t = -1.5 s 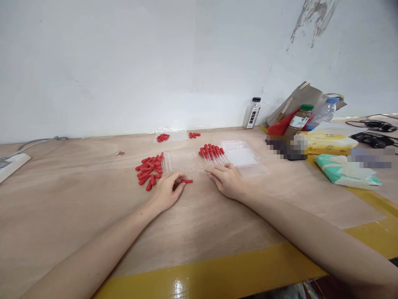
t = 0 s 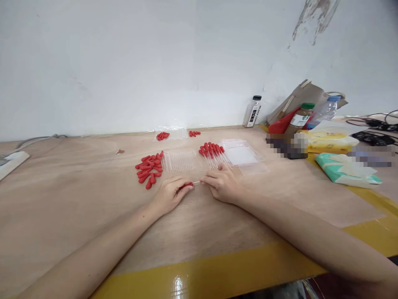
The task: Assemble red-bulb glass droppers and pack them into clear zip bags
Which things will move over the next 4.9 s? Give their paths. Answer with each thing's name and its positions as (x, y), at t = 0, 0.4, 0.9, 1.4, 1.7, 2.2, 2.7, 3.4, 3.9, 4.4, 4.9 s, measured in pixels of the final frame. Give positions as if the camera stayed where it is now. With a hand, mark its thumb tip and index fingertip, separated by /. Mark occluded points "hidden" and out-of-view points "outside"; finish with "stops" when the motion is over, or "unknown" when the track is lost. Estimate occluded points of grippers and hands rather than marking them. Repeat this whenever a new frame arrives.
red rubber bulb: (187, 184) (186, 185) (186, 189) (211, 155) (213, 149) hidden hidden hidden hidden hidden hidden
clear glass dropper tube: (198, 183) (198, 184) (196, 188) (218, 166) (218, 161) hidden hidden hidden hidden hidden hidden
red rubber bulb: (149, 184) (149, 184) (149, 184) (149, 184) (149, 184) (149, 184) (151, 178) (183, 178) (185, 182) (187, 187) (185, 189)
clear glass dropper tube: hidden hidden hidden hidden hidden hidden hidden (204, 176) (198, 180) (197, 183) (196, 188)
left hand: (192, 186)/(193, 187) (192, 187)/(192, 187) (193, 191)/(194, 190) (185, 186)/(188, 181) (185, 185)/(188, 183) (181, 182)/(181, 180) (159, 177)/(150, 179) (183, 181)/(186, 177) (188, 185)/(189, 182) (189, 188)/(191, 188) (190, 191)/(190, 192)
right hand: (208, 181)/(201, 183) (205, 183)/(202, 186) (200, 187)/(199, 190) (217, 156)/(216, 158) (212, 151)/(211, 151) (204, 155)/(206, 157) (199, 159)/(198, 161) (217, 179)/(207, 176) (206, 181)/(203, 183) (207, 181)/(200, 182) (202, 186)/(199, 188)

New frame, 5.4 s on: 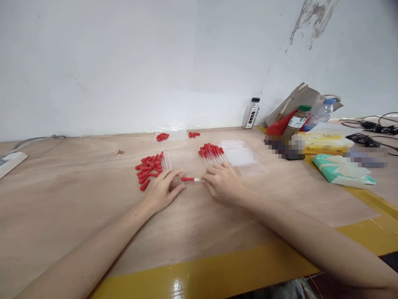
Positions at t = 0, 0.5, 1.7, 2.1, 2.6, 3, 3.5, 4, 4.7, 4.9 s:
red rubber bulb: (187, 179) (216, 148) hidden hidden hidden hidden hidden hidden hidden hidden
clear glass dropper tube: (199, 180) (221, 161) hidden hidden hidden hidden hidden hidden hidden hidden
red rubber bulb: (145, 185) (145, 185) hidden (181, 176) (186, 180) (188, 184) (186, 186) (189, 190) (194, 152) (196, 151)
clear glass dropper tube: hidden hidden hidden (208, 169) (197, 178) (197, 183) (197, 185) (197, 188) (201, 161) hidden
left hand: (184, 185)/(185, 174) (180, 184)/(181, 181) (143, 184)/(151, 176) (182, 178)/(186, 175) (188, 182)/(190, 180) (190, 186)/(192, 186) (191, 189)/(193, 187) (191, 192)/(193, 190) (163, 174)/(159, 171) (161, 174)/(155, 170)
right hand: (205, 178)/(205, 181) (218, 153)/(216, 153) unknown

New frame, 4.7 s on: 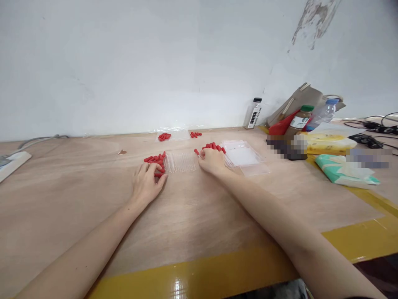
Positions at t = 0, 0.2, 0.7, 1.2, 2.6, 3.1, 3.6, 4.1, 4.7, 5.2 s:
red rubber bulb: hidden hidden (157, 175) (167, 175) (189, 189) (186, 193) (190, 171) (203, 152) hidden hidden
clear glass dropper tube: hidden hidden hidden (194, 156) (198, 187) (197, 190) (200, 177) hidden hidden hidden
left hand: (166, 174)/(161, 171) (164, 173)/(157, 170) (165, 173)/(162, 172) (173, 177)/(173, 177) (192, 191)/(193, 193) (192, 194)/(194, 194) (181, 181)/(182, 173) (180, 183)/(174, 187) (159, 170)/(154, 172) (154, 170)/(151, 172)
right hand: (201, 156)/(202, 159) (201, 156)/(201, 157) (194, 159)/(196, 160) (198, 158)/(199, 160) (208, 184)/(200, 185) (205, 189)/(200, 191) (204, 177)/(207, 182) (202, 155)/(205, 159) (193, 160)/(197, 162) (192, 160)/(194, 163)

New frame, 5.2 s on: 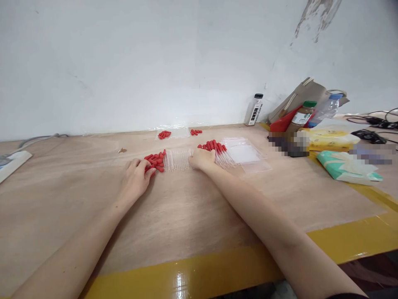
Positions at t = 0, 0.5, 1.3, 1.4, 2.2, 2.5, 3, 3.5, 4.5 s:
red rubber bulb: (149, 169) (186, 179) (190, 184) (190, 184) (189, 186) (200, 154) (205, 149) hidden hidden
clear glass dropper tube: (191, 154) (205, 172) (199, 181) (199, 182) (197, 184) (208, 163) hidden hidden hidden
red rubber bulb: hidden (148, 176) (148, 176) (148, 176) (148, 176) (148, 176) (148, 176) (150, 173) (182, 176)
left hand: (154, 168)/(152, 170) (191, 182)/(189, 179) (192, 187)/(194, 184) (192, 187)/(194, 185) (192, 188)/(194, 186) (179, 178)/(178, 170) (178, 181)/(175, 185) (161, 175)/(153, 173) (184, 179)/(185, 177)
right hand: (193, 158)/(195, 160) (213, 173)/(206, 171) (207, 180)/(201, 181) (208, 180)/(202, 181) (201, 186)/(201, 188) (209, 165)/(210, 170) (205, 151)/(208, 157) (195, 156)/(198, 159) (214, 170)/(206, 165)

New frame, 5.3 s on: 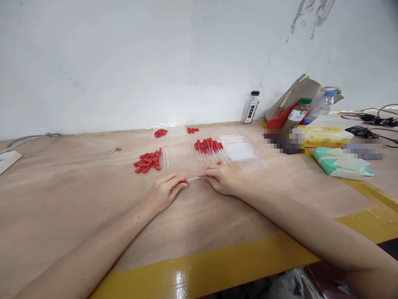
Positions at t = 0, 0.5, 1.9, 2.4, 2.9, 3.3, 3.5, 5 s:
red rubber bulb: (196, 146) (196, 146) (196, 146) (184, 148) stops
red rubber bulb: (183, 181) (183, 185) (207, 149) hidden hidden hidden hidden hidden
red rubber bulb: hidden hidden (147, 170) (151, 170) (162, 166) (181, 180) (182, 178) (185, 189)
clear glass dropper tube: hidden hidden hidden hidden (185, 151) (204, 171) (200, 172) (195, 187)
left hand: (186, 184)/(188, 182) (187, 187)/(188, 186) (156, 169)/(152, 166) (160, 168)/(157, 167) (162, 171)/(164, 168) (184, 182)/(180, 183) (185, 180)/(183, 175) (189, 190)/(191, 189)
right hand: (205, 176)/(198, 177) (203, 180)/(199, 182) (205, 151)/(208, 156) (186, 157)/(188, 158) (189, 155)/(190, 155) (213, 171)/(208, 172) (209, 174)/(206, 175) (199, 185)/(200, 190)

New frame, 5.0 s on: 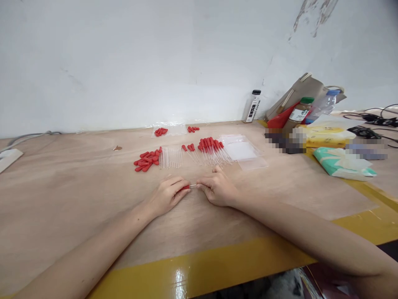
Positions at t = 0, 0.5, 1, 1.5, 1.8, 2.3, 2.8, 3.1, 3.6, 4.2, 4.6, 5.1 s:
red rubber bulb: (185, 188) (201, 151) (199, 147) hidden hidden hidden hidden hidden hidden hidden hidden hidden
clear glass dropper tube: (195, 186) (208, 161) hidden hidden hidden hidden hidden hidden hidden hidden hidden hidden
red rubber bulb: hidden hidden hidden hidden hidden (161, 162) (180, 174) (181, 175) (182, 184) (182, 185) (180, 188) (176, 182)
clear glass dropper tube: hidden hidden hidden hidden hidden (188, 151) (197, 170) (194, 174) (194, 181) (194, 182) (193, 184) (188, 182)
left hand: (189, 189)/(190, 188) (160, 167)/(159, 163) (155, 165)/(155, 158) (156, 164)/(160, 161) (154, 164)/(159, 161) (156, 163)/(161, 159) (182, 177)/(182, 170) (183, 179)/(187, 176) (186, 186)/(189, 185) (186, 186)/(188, 187) (189, 190)/(189, 188) (181, 188)/(184, 181)
right hand: (198, 185)/(199, 190) (209, 163)/(210, 168) (195, 149)/(200, 154) (189, 151)/(192, 154) (183, 154)/(185, 153) (190, 155)/(190, 154) (207, 173)/(202, 174) (204, 176)/(200, 177) (202, 180)/(198, 182) (202, 178)/(198, 182) (199, 183)/(197, 186) (195, 183)/(195, 185)

